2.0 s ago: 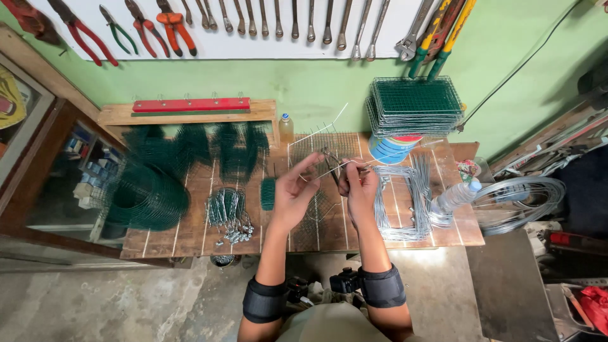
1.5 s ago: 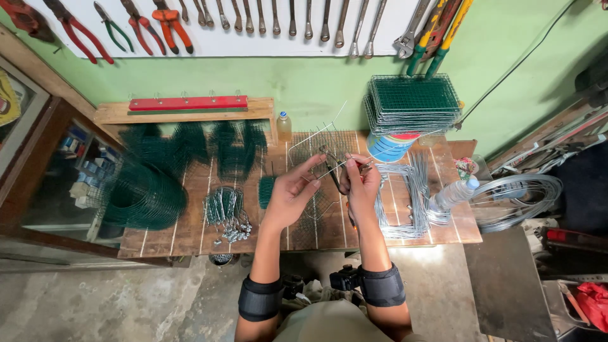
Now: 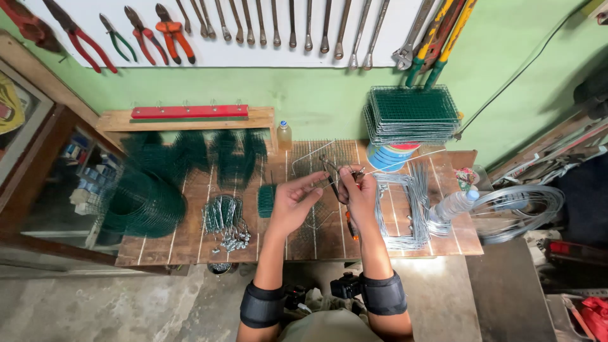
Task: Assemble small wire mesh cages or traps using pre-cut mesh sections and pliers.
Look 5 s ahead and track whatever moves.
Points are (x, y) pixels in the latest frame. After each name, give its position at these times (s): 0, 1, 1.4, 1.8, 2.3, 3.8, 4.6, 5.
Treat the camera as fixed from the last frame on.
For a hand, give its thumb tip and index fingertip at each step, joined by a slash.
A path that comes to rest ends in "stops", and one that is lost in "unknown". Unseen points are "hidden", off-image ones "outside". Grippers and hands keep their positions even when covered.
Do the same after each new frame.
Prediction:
bent wire frame with mesh panel: (323, 165) (278, 144) (270, 147) (263, 148) (255, 158) (234, 176) (231, 182) (222, 180)
small red-handled pliers: (353, 179) (296, 178) (285, 180) hidden hidden (254, 197) (251, 200) (239, 206)
left hand: (320, 190)/(322, 170) (276, 173)/(274, 153) (268, 175)/(268, 155) (262, 174)/(262, 156) (245, 178)/(245, 165) (226, 207)/(227, 181) (221, 211)/(226, 185) (214, 213)/(218, 188)
right hand: (345, 169)/(344, 171) (293, 178)/(291, 173) (280, 179)/(280, 178) (273, 178)/(274, 186) (262, 182)/(265, 198) (237, 207)/(245, 195) (234, 210)/(243, 199) (228, 212)/(233, 204)

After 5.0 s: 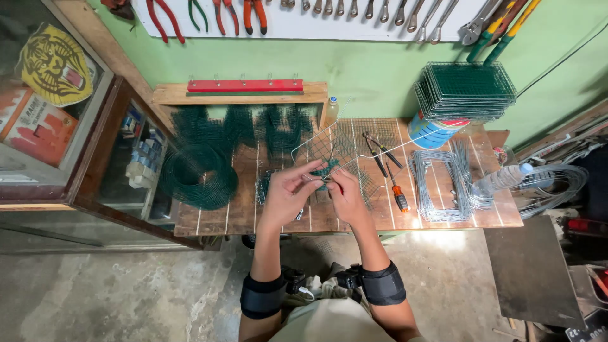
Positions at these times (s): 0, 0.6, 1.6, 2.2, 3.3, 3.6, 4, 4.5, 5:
bent wire frame with mesh panel: (321, 152) (321, 157) (319, 148) (319, 147) (326, 140) (353, 137) (375, 127) (395, 126) (403, 125)
small red-handled pliers: (333, 178) hidden (339, 165) (333, 163) (368, 164) (388, 170) (411, 162) (427, 156) (439, 152)
left hand: (318, 184)/(321, 159) (316, 178)/(320, 160) (315, 175)/(313, 150) (312, 178)/(312, 151) (313, 163)/(317, 145) (347, 160)/(349, 136) (380, 156)/(378, 122) (403, 154)/(397, 124) (406, 145)/(399, 122)
right hand: (325, 183)/(326, 176) (326, 182)/(333, 188) (325, 178)/(336, 167) (320, 182)/(330, 165) (348, 163)/(355, 145) (384, 154)/(377, 148) (405, 150)/(395, 145) (424, 149)/(416, 141) (430, 145)/(423, 139)

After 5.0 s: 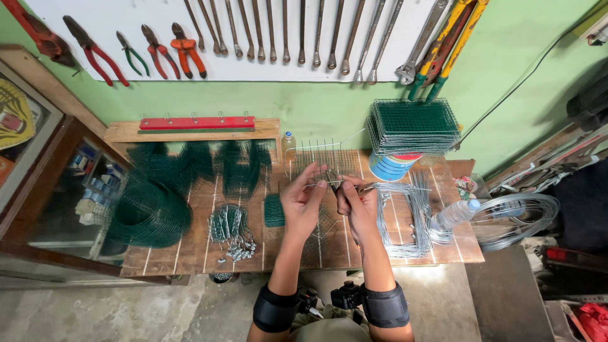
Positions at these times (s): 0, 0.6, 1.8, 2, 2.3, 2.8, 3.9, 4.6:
bent wire frame with mesh panel: (319, 165) (311, 163) (320, 175) (321, 177) (320, 177) (319, 174) (322, 179) (317, 179)
small red-handled pliers: (355, 191) (338, 198) hidden hidden hidden (351, 192) (347, 196) (349, 202)
left hand: (323, 185)/(314, 163) (321, 181)/(313, 159) (319, 186)/(328, 174) (319, 187)/(331, 178) (321, 187)/(327, 177) (326, 194)/(321, 171) (329, 205)/(325, 181) (331, 199)/(324, 179)
right hand: (346, 184)/(339, 179) (337, 186)/(333, 200) (332, 186)/(333, 203) (333, 189)/(332, 203) (335, 189)/(334, 201) (340, 196)/(343, 189) (338, 203)/(343, 190) (338, 200)/(343, 199)

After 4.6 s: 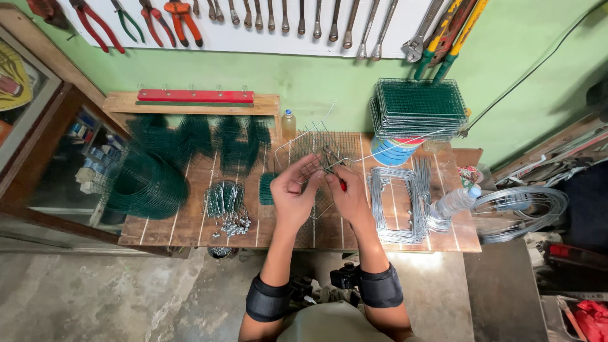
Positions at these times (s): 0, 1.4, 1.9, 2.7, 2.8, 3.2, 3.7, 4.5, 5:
bent wire frame with mesh panel: (307, 154) (325, 155) (321, 153) (322, 160) (321, 160) (320, 158) (322, 160) (321, 161) (315, 157)
small red-handled pliers: (339, 180) (352, 164) (347, 165) (347, 169) (347, 169) (344, 176) (347, 173) (347, 175) (345, 178)
left hand: (319, 174)/(313, 153) (326, 173)/(327, 157) (322, 172)/(322, 164) (320, 178)/(322, 168) stops
right hand: (327, 176)/(333, 177) (334, 184)/(345, 158) (336, 182)/(341, 165) (332, 191)/(340, 169) (331, 191)/(343, 170) (324, 188)/(342, 177) (332, 191)/(345, 172) (329, 187)/(343, 176) (329, 185)/(340, 175)

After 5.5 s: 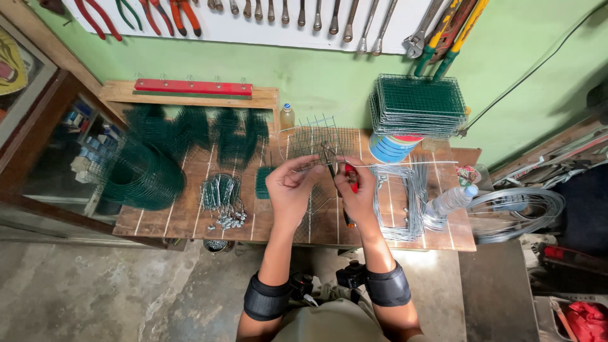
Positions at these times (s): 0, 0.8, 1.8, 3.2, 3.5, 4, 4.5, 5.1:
bent wire frame with mesh panel: (312, 145) (326, 171) (308, 138) (275, 133) (268, 136) (262, 139) (267, 141) (262, 144)
small red-handled pliers: (350, 176) (365, 159) (354, 149) (317, 133) (316, 142) (308, 154) (295, 166) (290, 171)
left hand: (318, 168)/(314, 157) (315, 169)/(314, 161) (302, 158)/(296, 139) (264, 147)/(258, 132) (258, 151)/(252, 137) (249, 155)/(243, 140) (258, 171)/(247, 143) (255, 172)/(244, 147)
right hand: (333, 179)/(333, 165) (349, 149)/(351, 157) (343, 140)/(337, 144) (306, 123)/(304, 115) (302, 132)/(302, 124) (296, 140)/(292, 138) (278, 158)/(276, 160) (275, 161)/(274, 165)

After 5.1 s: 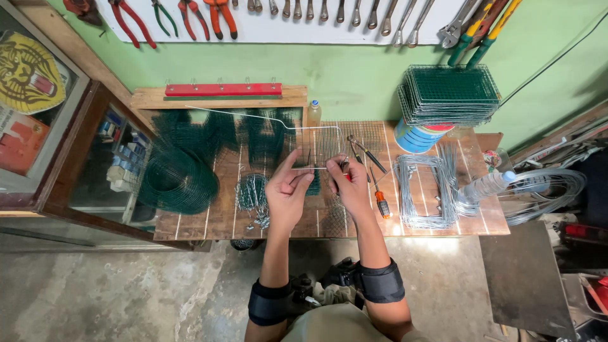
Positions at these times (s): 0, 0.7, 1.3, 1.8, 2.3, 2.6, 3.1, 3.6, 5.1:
bent wire frame with mesh panel: (316, 148) (315, 148) (307, 148) (320, 144) (327, 144) (328, 143) (341, 155) (346, 142) (355, 145)
small red-handled pliers: (346, 173) (344, 173) (335, 180) (325, 189) (329, 187) (328, 185) (338, 186) hidden (369, 163)
left hand: (311, 176)/(297, 152) (295, 173)/(285, 154) (302, 169)/(300, 155) (311, 167)/(306, 149) (320, 169)/(311, 150) (321, 169)/(313, 148) (331, 174)/(332, 160) (343, 166)/(340, 148) (355, 167)/(350, 143)
right hand: (330, 164)/(328, 168) (327, 165)/(327, 171) (331, 164)/(327, 169) (323, 174)/(315, 182) (330, 171)/(324, 182) (332, 169)/(327, 183) (342, 174)/(334, 186) (355, 164)/(349, 175) (355, 170)/(362, 159)

